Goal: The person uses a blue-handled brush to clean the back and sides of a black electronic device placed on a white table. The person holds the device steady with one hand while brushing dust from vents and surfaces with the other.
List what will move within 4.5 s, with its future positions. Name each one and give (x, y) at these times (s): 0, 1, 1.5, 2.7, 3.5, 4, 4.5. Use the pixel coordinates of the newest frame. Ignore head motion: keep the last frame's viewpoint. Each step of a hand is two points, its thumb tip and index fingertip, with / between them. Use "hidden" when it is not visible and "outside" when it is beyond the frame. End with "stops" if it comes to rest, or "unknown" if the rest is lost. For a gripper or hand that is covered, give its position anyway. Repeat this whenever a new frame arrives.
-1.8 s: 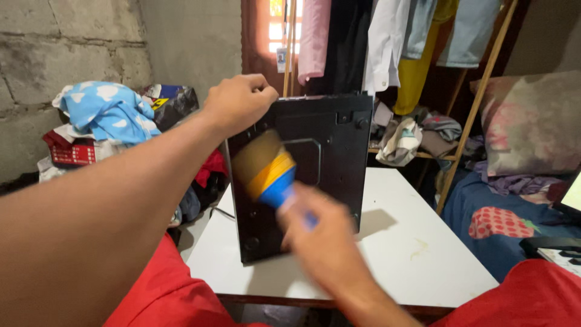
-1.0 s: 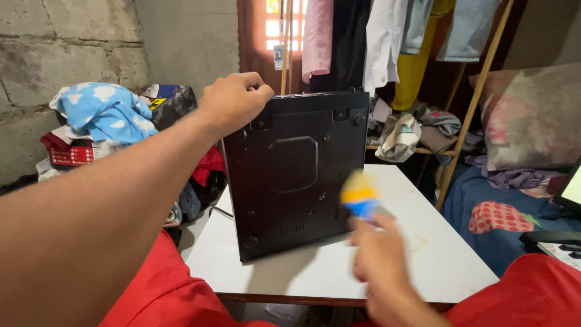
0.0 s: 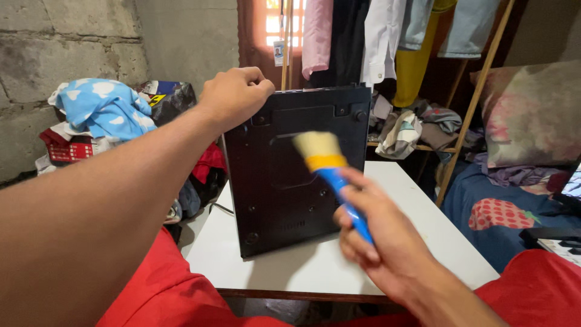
blue-handled paintbrush: (335, 181) (366, 218) (351, 217) (354, 248) (350, 226) (351, 239) (394, 181)
right hand: (348, 185)/(338, 169) (384, 226)/(376, 211) (366, 230)/(357, 216) (363, 250)/(351, 238) (369, 230)/(352, 221) (365, 239)/(360, 245) (390, 209)/(403, 182)

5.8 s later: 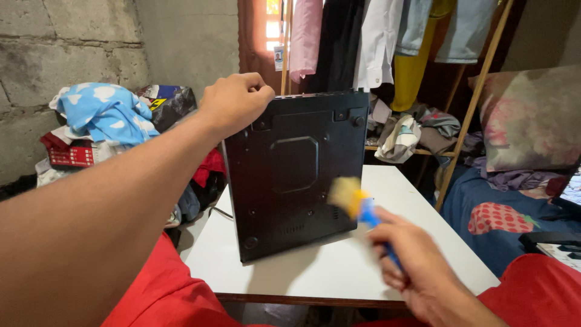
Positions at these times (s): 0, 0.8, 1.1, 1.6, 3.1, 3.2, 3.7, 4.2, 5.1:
blue-handled paintbrush: (368, 214) (271, 219) (387, 169) (372, 176) (268, 165) (318, 149) (269, 161) (279, 168) (388, 162)
left hand: (264, 93)/(262, 92) (268, 94)/(266, 94) (268, 95)/(266, 94) (267, 93)/(265, 91) (255, 81)/(270, 97) (253, 82)/(269, 98) (258, 79)/(271, 96) (258, 82)/(271, 96) (258, 85)/(269, 96)
right hand: (373, 231)/(368, 209) (293, 256)/(286, 225) (372, 184)/(375, 177) (371, 184)/(376, 185) (282, 184)/(275, 173) (331, 164)/(334, 165) (288, 175)/(282, 166) (289, 191)/(290, 178) (385, 167)/(394, 179)

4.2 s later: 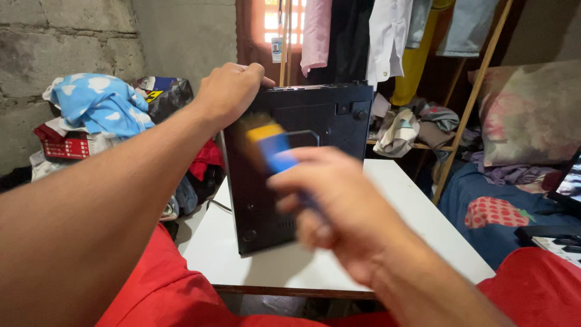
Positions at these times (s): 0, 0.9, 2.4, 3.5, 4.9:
blue-handled paintbrush: (279, 159) (390, 154) (280, 188) (263, 196) (382, 163)
left hand: (257, 70)/(270, 85) (257, 73)/(267, 85) (262, 77)/(265, 84) (245, 83)/(245, 103) (240, 84)/(240, 104)
right hand: (290, 183)/(290, 170) (387, 160)/(395, 172) (295, 206)/(294, 181) (285, 216)/(270, 194) (367, 154)/(368, 171)

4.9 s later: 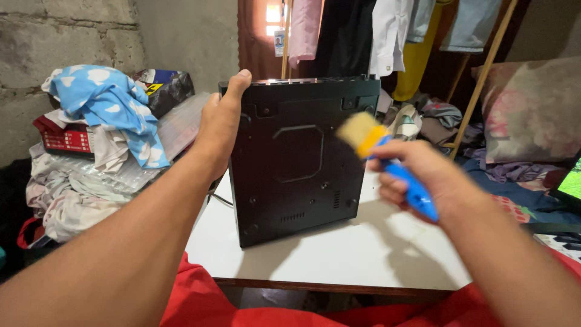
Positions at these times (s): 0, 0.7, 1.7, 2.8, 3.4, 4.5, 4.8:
blue-handled paintbrush: (386, 157) (407, 147) (405, 148) (331, 164) (337, 154) (340, 177) (378, 168)
right hand: (371, 148)/(372, 165) (379, 139)/(386, 150) (387, 141)/(392, 138) (327, 161)/(322, 151) (331, 156)/(323, 142) (334, 183)/(328, 169) (361, 164)/(360, 149)

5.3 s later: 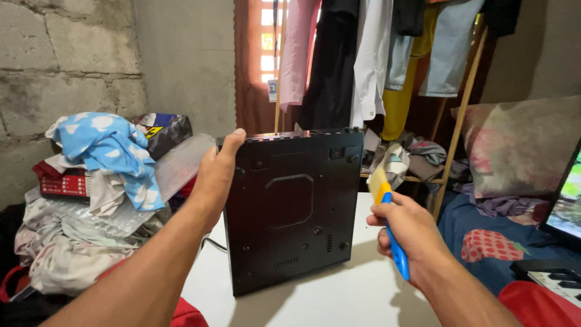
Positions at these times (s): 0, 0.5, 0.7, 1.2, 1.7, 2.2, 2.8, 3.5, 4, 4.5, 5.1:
blue-handled paintbrush: (389, 213) (307, 239) (380, 222) (331, 230) (284, 252) (308, 243) (358, 229) (370, 231) (361, 226) (324, 231) (389, 212)
right hand: (373, 205)/(371, 197) (294, 241)/(294, 224) (363, 211)/(365, 200) (318, 222)/(316, 217) (282, 261)/(271, 242) (301, 246)/(298, 234) (346, 219)/(343, 219) (358, 219)/(358, 225) (352, 218)/(350, 219) (316, 232)/(312, 229) (386, 206)/(380, 209)

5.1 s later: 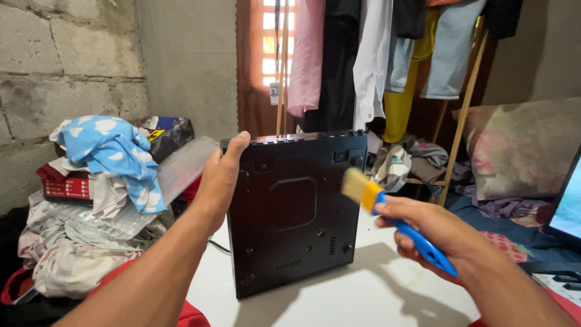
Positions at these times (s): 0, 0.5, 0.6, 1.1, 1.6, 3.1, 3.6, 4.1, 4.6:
blue-handled paintbrush: (389, 213) (371, 217) (400, 207) (394, 196) (362, 196) (342, 244) (375, 237) (360, 239) (277, 277)
right hand: (386, 206)/(380, 209) (362, 209)/(358, 210) (389, 197)/(386, 196) (384, 183)/(378, 185) (358, 192)/(354, 191) (335, 240)/(334, 240) (364, 228)/(362, 226) (356, 236)/(355, 229) (281, 285)/(275, 273)

